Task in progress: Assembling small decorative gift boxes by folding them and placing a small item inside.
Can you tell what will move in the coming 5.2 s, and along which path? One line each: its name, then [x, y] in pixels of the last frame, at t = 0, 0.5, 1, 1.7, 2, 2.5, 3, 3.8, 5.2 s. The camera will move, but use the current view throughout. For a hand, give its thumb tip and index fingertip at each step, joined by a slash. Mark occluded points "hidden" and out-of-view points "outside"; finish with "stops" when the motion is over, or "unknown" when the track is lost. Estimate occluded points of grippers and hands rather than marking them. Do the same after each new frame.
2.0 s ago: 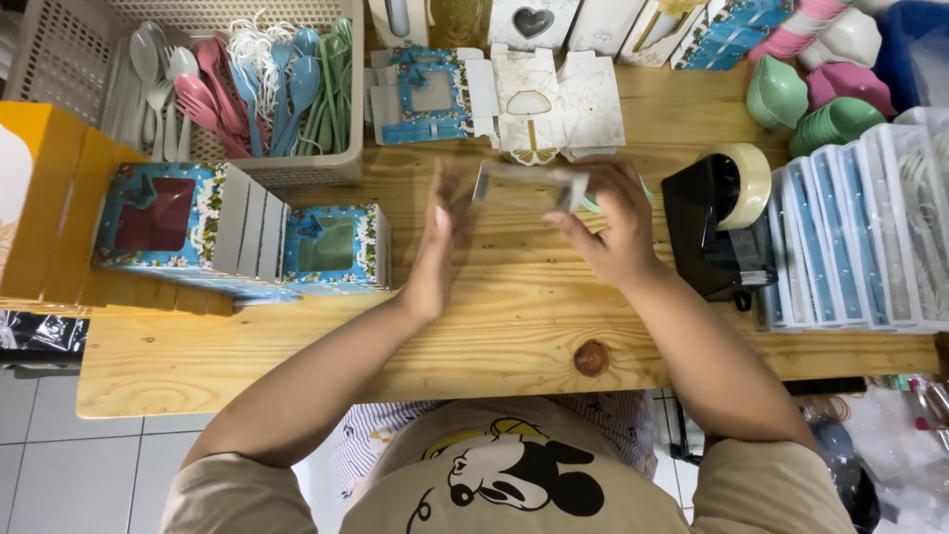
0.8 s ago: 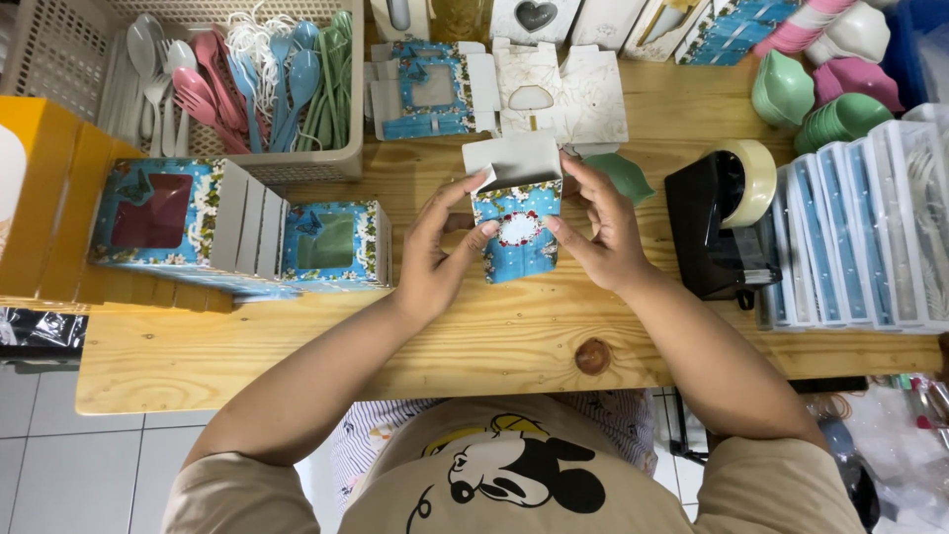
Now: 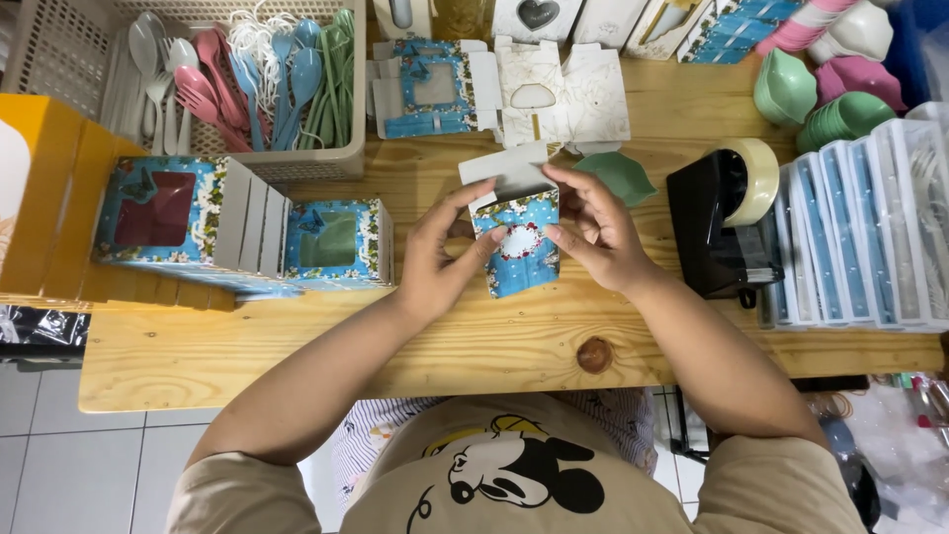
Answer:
blue floral window gift box: [517, 230] [513, 260] [517, 267] [518, 269] [514, 259] [515, 255] [512, 259] [520, 236] [512, 231]
left hand: [499, 229]/[491, 180] [502, 229]/[510, 204] [482, 234]/[512, 211] [490, 233]/[494, 207] [489, 228]/[500, 221] [497, 233]/[490, 207] [508, 241]/[484, 215] [537, 270]/[519, 211] [535, 261]/[501, 193]
right hand: [548, 232]/[546, 172] [540, 247]/[541, 211] [548, 229]/[548, 215] [555, 239]/[581, 200] [549, 239]/[546, 226] [547, 250]/[550, 231] [541, 242]/[544, 233] [546, 245]/[563, 252] [551, 238]/[529, 211]

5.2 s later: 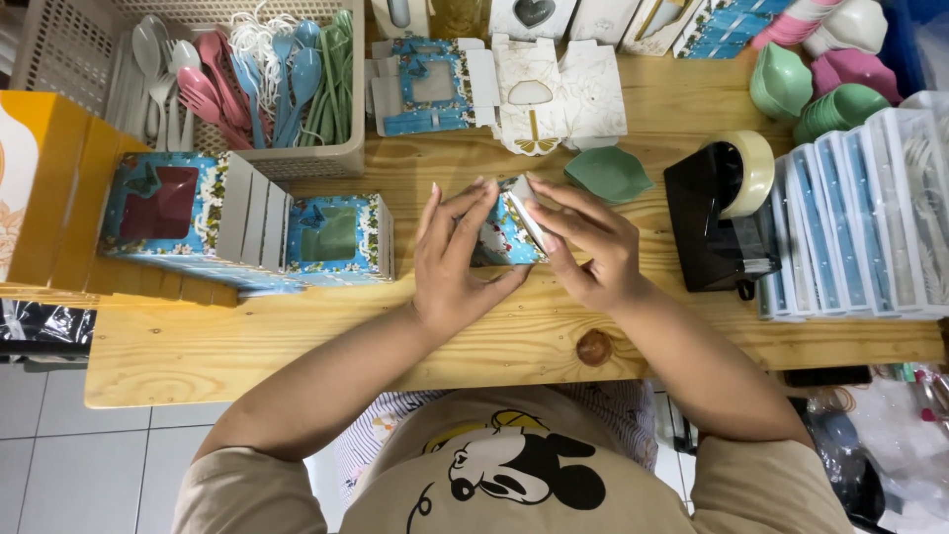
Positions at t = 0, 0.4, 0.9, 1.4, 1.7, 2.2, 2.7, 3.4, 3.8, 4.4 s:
blue floral window gift box: [507, 225] [503, 221] [502, 221] [497, 222] [498, 228] [502, 222] [534, 165] [491, 175] [479, 170] [479, 169]
left hand: [531, 256]/[496, 189] [527, 253]/[487, 183] [526, 258]/[483, 186] [528, 256]/[488, 190] [527, 260]/[502, 198] [527, 250]/[504, 203] [491, 233]/[486, 168] [492, 209]/[483, 176] [478, 201]/[459, 172] [480, 200]/[459, 170]
right hand: [546, 232]/[523, 205] [544, 231]/[515, 196] [508, 253]/[514, 195] [518, 252]/[513, 204] [522, 246]/[517, 196] [525, 245]/[548, 182] [526, 220]/[506, 207] [527, 223]/[509, 210] [560, 212]/[617, 119] [585, 189]/[629, 113]

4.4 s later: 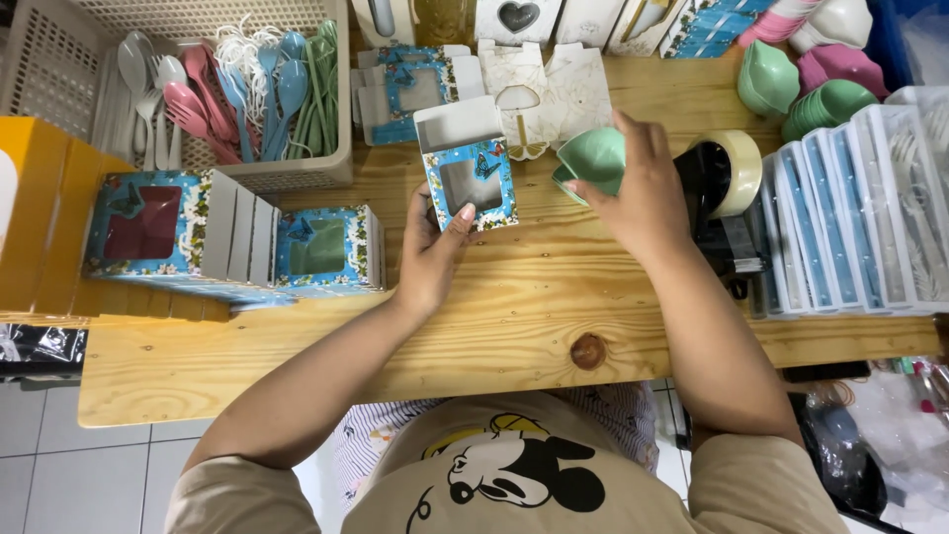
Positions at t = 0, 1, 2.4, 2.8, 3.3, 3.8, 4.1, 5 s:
blue floral window gift box: [467, 175] [486, 184] [499, 196] [509, 205] [513, 204] [508, 202] [520, 202] [518, 207]
green leaf-shaped dish: [596, 159] [633, 155] [539, 194] [531, 209] [522, 219] [515, 220] [529, 224] [516, 218]
left hand: [469, 206]/[448, 176] [472, 213]/[437, 161] [476, 214]/[461, 181] [481, 223]/[469, 190] [493, 227]/[475, 192] [492, 226]/[470, 189] [513, 248]/[490, 208] [499, 228]/[497, 194]
right hand: [574, 191]/[616, 114] [652, 128]/[669, 107] [586, 160]/[571, 149] [570, 171]/[576, 164] [552, 184]/[550, 181] [536, 203]/[538, 186] [550, 195]/[541, 192] [525, 208]/[509, 215]

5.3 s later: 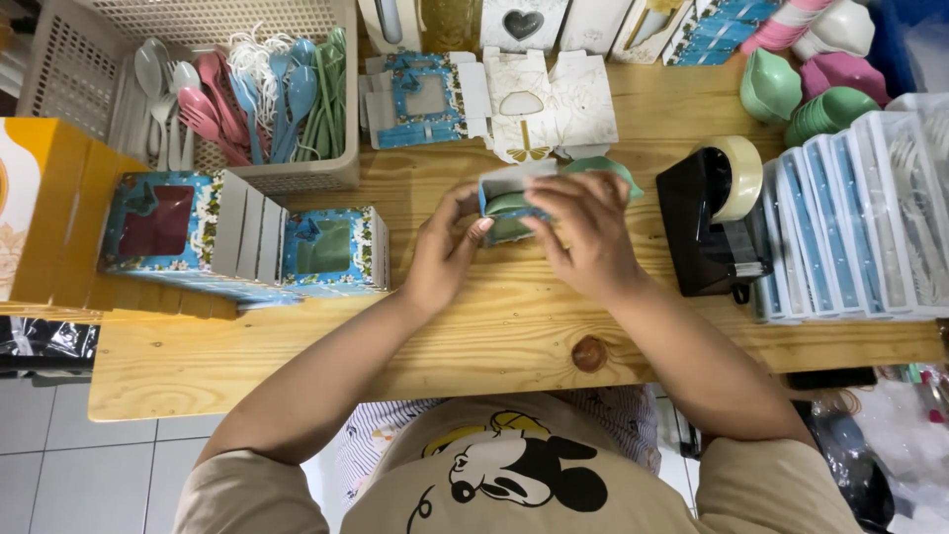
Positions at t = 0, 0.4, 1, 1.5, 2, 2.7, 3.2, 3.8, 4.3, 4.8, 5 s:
blue floral window gift box: [513, 206] [507, 204] [506, 207] [508, 211] [507, 213] [508, 212] [504, 218] [512, 218] [515, 230] stops
green leaf-shaped dish: [509, 208] [504, 205] [506, 209] [508, 214] [508, 224] [508, 226] [504, 231] [499, 224] [505, 239] stops
left hand: [492, 220]/[488, 185] [478, 215]/[465, 185] [478, 213]/[487, 191] [484, 214]/[490, 205] [484, 215]/[487, 194] [495, 216]/[495, 195] [490, 215]/[499, 196] [517, 245]/[484, 191] [530, 269]/[501, 206] stops
right hand: [529, 211]/[528, 197] [583, 184]/[556, 178] [564, 199]/[534, 188] [541, 204]/[557, 193] [536, 202]/[526, 189] [525, 207]/[523, 200] [519, 212]/[516, 207] [526, 219]/[532, 215] [513, 223]/[534, 225] [516, 220]/[523, 211] [516, 219]/[521, 214]

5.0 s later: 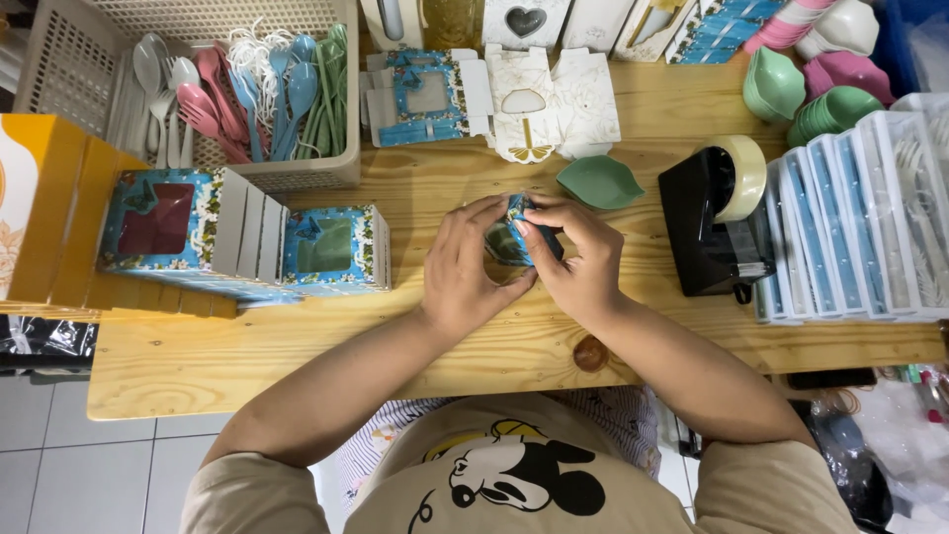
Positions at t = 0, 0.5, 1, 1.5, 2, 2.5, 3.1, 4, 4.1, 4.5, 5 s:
blue floral window gift box: [516, 231] [507, 218] [499, 217] [506, 204] [513, 202] [510, 202] [512, 203] [514, 211] [512, 212] [511, 199] [496, 175]
green leaf-shaped dish: [506, 242] [494, 227] [487, 226] [495, 223] [503, 220] [511, 218] [513, 221] [517, 225] [515, 226] [511, 216] [500, 182]
left hand: [533, 262]/[507, 207] [527, 249]/[488, 187] [527, 245]/[481, 186] [507, 224]/[508, 196] [493, 219]/[514, 200] [497, 208]/[508, 191] [505, 208]/[506, 188] [513, 208]/[504, 197] [510, 207]/[507, 197] [503, 202]/[493, 187] [480, 188]/[433, 152]
right hand: [519, 218]/[524, 213] [526, 225]/[503, 192] [525, 227]/[497, 189] [534, 218]/[509, 194] [542, 209]/[515, 192] [534, 200]/[506, 185] [507, 216]/[505, 184] [522, 199]/[506, 192] [521, 202]/[504, 192] [528, 191]/[544, 170] [495, 224]/[538, 146]

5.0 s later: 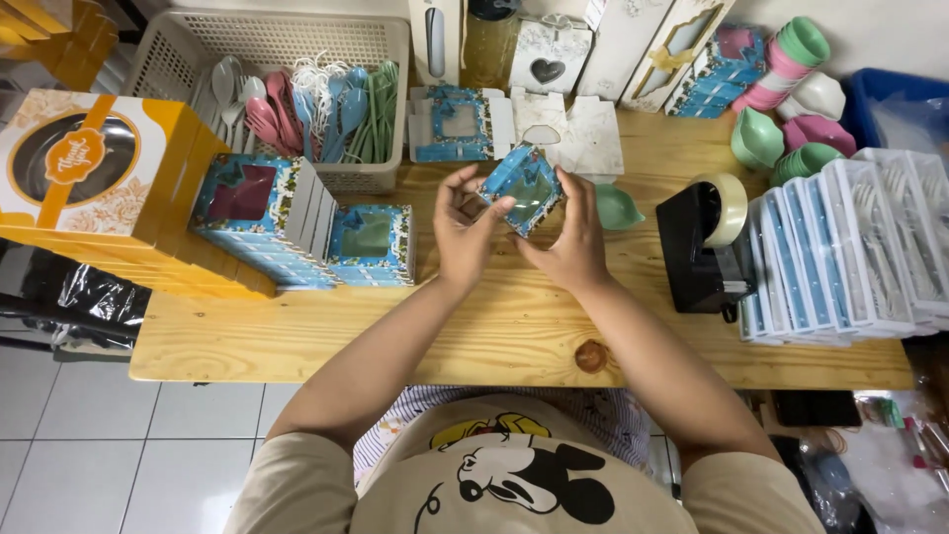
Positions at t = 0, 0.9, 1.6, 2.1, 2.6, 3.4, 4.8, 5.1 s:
blue floral window gift box: [522, 190] [423, 215] [370, 223] stops
green leaf-shaped dish: [525, 196] [421, 214] [367, 220] stops
flat blue floral box blank: [458, 123] [458, 123] [458, 123] [458, 123] [458, 123] [458, 123] [503, 165] [494, 191]
left hand: [508, 199]/[470, 167] [481, 190]/[510, 188] [529, 219]/[530, 213] [538, 229]/[541, 219] [537, 228]/[540, 218] [530, 225]/[532, 208] [518, 197]/[495, 171] [515, 205]/[509, 184]
right hand: [517, 234]/[559, 168] [445, 259]/[464, 169] [383, 260]/[389, 175] [378, 263]/[384, 179] [377, 264]/[385, 178] [494, 170]/[508, 129] [525, 215]/[543, 133] [531, 248]/[537, 178]

